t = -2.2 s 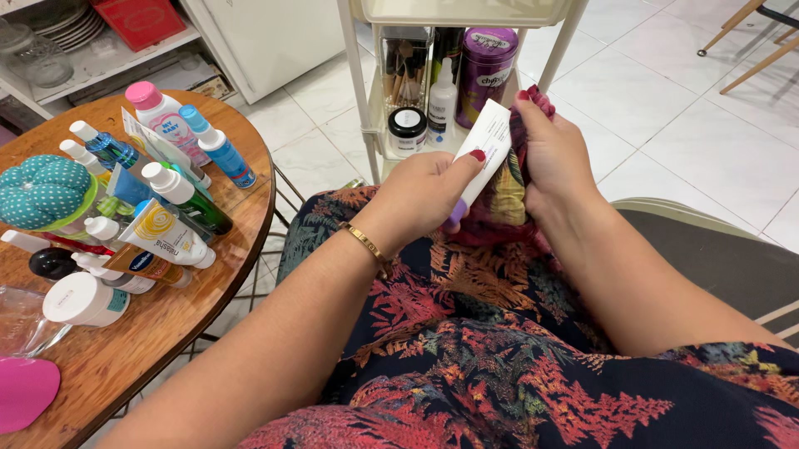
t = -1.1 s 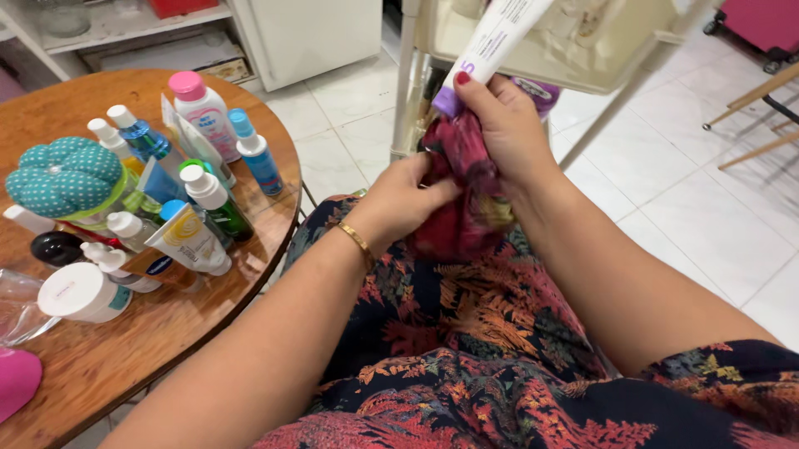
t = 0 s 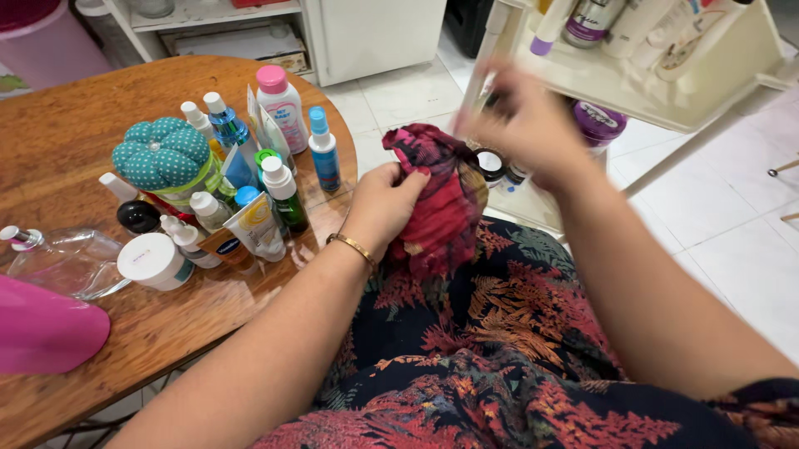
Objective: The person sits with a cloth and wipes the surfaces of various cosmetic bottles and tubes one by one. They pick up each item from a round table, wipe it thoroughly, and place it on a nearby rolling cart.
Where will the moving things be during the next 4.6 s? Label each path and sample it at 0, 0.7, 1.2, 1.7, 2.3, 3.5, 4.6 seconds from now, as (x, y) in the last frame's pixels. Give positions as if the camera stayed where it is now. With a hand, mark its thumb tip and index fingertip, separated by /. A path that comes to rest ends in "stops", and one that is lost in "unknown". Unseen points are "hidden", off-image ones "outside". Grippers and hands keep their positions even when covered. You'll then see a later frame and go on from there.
red patterned cloth: (434, 202) (455, 234) (484, 203) (549, 230) (573, 244) (570, 220) (519, 280)
blue spray bottle with light blue cap: (323, 152) (318, 144) (444, 154) (539, 200) (581, 215) (557, 238) (544, 213)
left hand: (426, 173)/(426, 182) (376, 166)/(338, 138) (458, 181)/(458, 168) (532, 212)/(539, 189) (570, 217)/(568, 218) (543, 205)/(549, 227) (539, 209)/(531, 234)
right hand: (469, 132)/(483, 81) (457, 218)/(449, 181) (509, 179)/(496, 166) (575, 169)/(557, 172) (608, 174)/(582, 206) (614, 169)/(590, 157) (564, 204)/(541, 220)

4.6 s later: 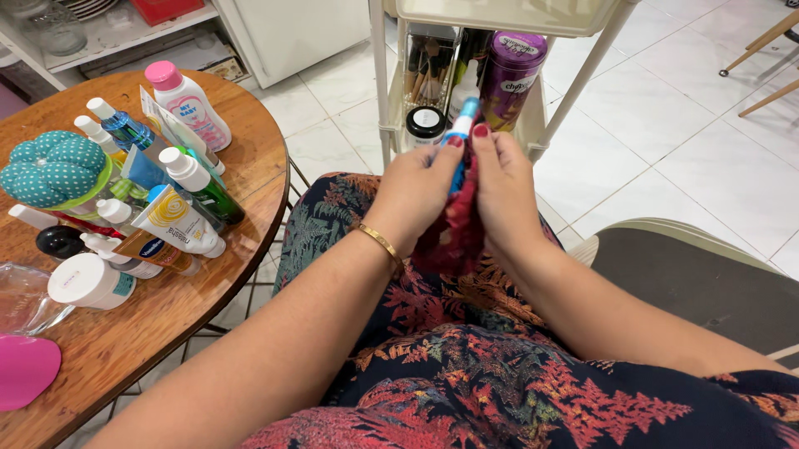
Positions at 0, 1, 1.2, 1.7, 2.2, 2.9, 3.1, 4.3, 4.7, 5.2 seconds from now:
red patterned cloth: (459, 218) (446, 244) (455, 232) (466, 230) (446, 245) (467, 244) (442, 244) (440, 243) (448, 232) (459, 245)
blue spray bottle with light blue cap: (457, 142) (456, 102) (456, 125) (465, 161) (462, 143) (447, 151) (440, 136) (414, 132) (417, 133) (437, 142)
left hand: (459, 141)/(462, 170) (442, 108)/(440, 97) (436, 108)/(452, 118) (459, 124)/(473, 155) (445, 119)/(468, 161) (436, 111)/(463, 136) (423, 107)/(454, 137) (383, 103)/(430, 129) (385, 101)/(431, 119) (420, 100)/(456, 138)
right hand: (482, 131)/(467, 153) (472, 131)/(443, 134) (478, 108)/(473, 132) (481, 106)/(470, 123) (476, 149)/(457, 147) (471, 141)/(477, 139) (455, 169)/(455, 166) (447, 146)/(447, 144) (458, 140)/(457, 152) (457, 145)/(467, 156)

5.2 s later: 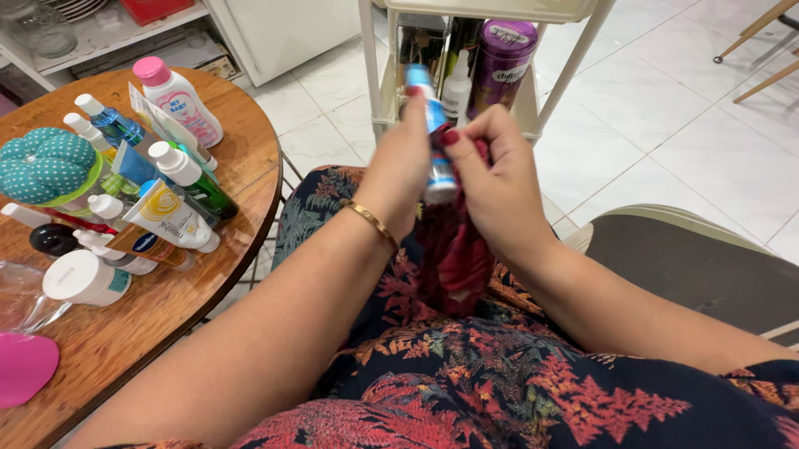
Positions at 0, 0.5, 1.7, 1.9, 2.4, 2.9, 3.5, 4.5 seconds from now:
red patterned cloth: (454, 237) (460, 242) (428, 246) (460, 237) (444, 211) (428, 156) (490, 49) (467, 59)
blue spray bottle with light blue cap: (432, 135) (461, 166) (424, 109) (410, 97) (363, 65) outside outside outside
left hand: (414, 93)/(450, 131) (473, 126)/(461, 163) (428, 93)/(426, 133) (431, 85)/(413, 115) (437, 83)/(405, 67) (422, 56)/(375, 8) (363, 66)/(348, 51) (434, 73)/outside
right hand: (451, 137)/(462, 148) (485, 118)/(463, 130) (443, 147)/(438, 148) (419, 175)/(423, 155) (422, 122)/(406, 107) (408, 57)/(410, 44) outside outside

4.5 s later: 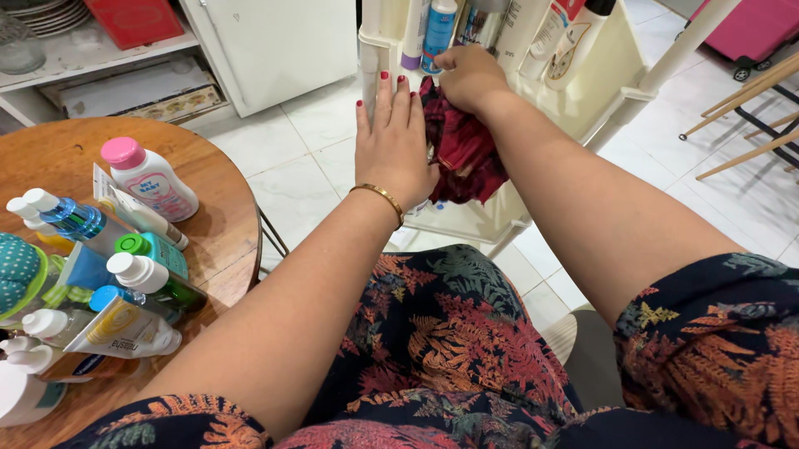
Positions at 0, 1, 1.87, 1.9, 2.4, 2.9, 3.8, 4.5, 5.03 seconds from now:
red patterned cloth: (462, 147) (392, 187) (287, 304) (289, 304) (370, 247) (393, 290) (404, 303) (434, 311) (446, 281)
dark green bottle with white pump: (160, 284) (160, 284) (185, 286) (186, 286) (334, 213) (388, 252) (404, 228) (416, 260) (422, 267)
left hand: (435, 170)/(412, 92) (324, 203)/(282, 136) (166, 204)/(177, 184) (169, 201)/(180, 182) (325, 175)/(360, 195) (386, 189)/(404, 216) (390, 193)/(419, 216) (412, 207)/(445, 223) (430, 211)/(434, 226)
right hand: (447, 77)/(438, 60) (378, 83)/(379, 69) (188, 278)/(188, 241) (191, 276)/(192, 239) (369, 117)/(362, 138) (423, 201)/(419, 157) (422, 245)/(429, 217) (444, 186)/(457, 190) (455, 192)/(466, 193)

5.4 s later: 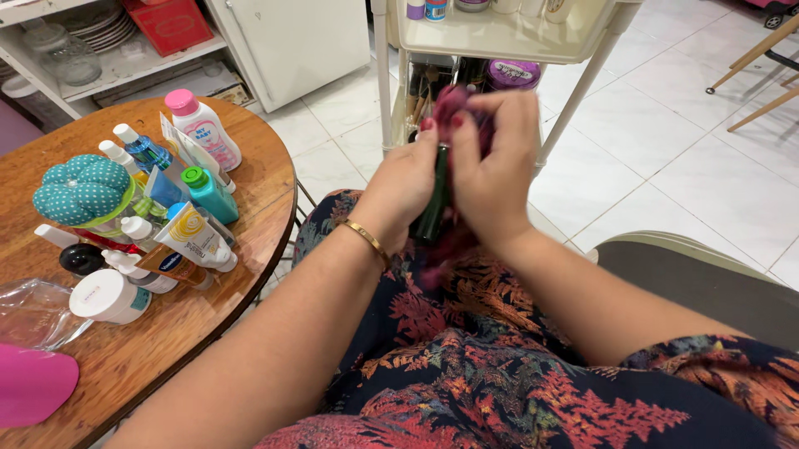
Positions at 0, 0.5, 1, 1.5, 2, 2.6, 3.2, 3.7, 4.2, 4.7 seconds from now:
red patterned cloth: (449, 212) (455, 213) (447, 239) (459, 235) (433, 230) (466, 237) (468, 236) (468, 241) (438, 243) (428, 253)
dark green bottle with white pump: (433, 185) (438, 179) (427, 170) (431, 169) (400, 170) (442, 194) (448, 196) (449, 205) (436, 181) (421, 137)
left hand: (430, 122)/(459, 168) (427, 119)/(461, 159) (406, 105)/(447, 134) (405, 106)/(446, 128) (359, 157)/(393, 149) (414, 130)/(454, 157) (427, 125)/(471, 143) (462, 134)/(492, 161) (432, 114)/(471, 149) (404, 106)/(439, 127)
right hand: (464, 117)/(477, 111) (468, 119)/(479, 114) (447, 134)/(459, 134) (447, 113)/(460, 123) (437, 186)/(457, 170) (445, 131)/(456, 136) (456, 131)/(462, 135) (470, 116)/(460, 136) (461, 151)/(462, 157) (439, 180)/(443, 170)

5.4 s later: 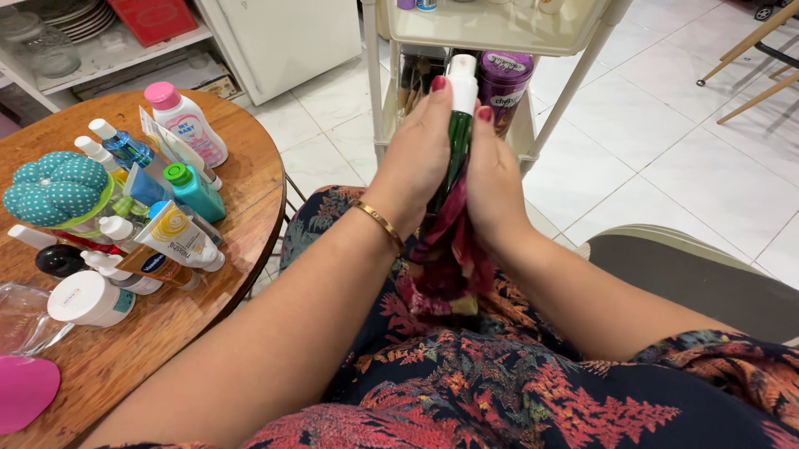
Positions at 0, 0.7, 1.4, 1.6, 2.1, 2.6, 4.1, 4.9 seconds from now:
red patterned cloth: (447, 249) (440, 239) (462, 169) (445, 176) (424, 174) (408, 183) (362, 145) (491, 180)
dark green bottle with white pump: (457, 131) (448, 106) (511, 14) (505, 27) outside outside outside hidden
white baby powder bottle with pink cap: (187, 126) (187, 126) (187, 126) (187, 126) (187, 126) (187, 126) (234, 66) (454, 134)
left hand: (435, 89)/(470, 102) (425, 65)/(462, 77) (473, 23)/(507, 80) (458, 42)/(473, 98) (421, 97)/(418, 105) (391, 110)/(384, 119) (241, 57)/(216, 35) (470, 86)/(487, 95)
right hand: (488, 118)/(447, 142) (469, 125)/(442, 127) (497, 17)/(492, 16) (486, 22)/(494, 12) outside outside (360, 105)/(354, 69) (499, 85)/(490, 56)

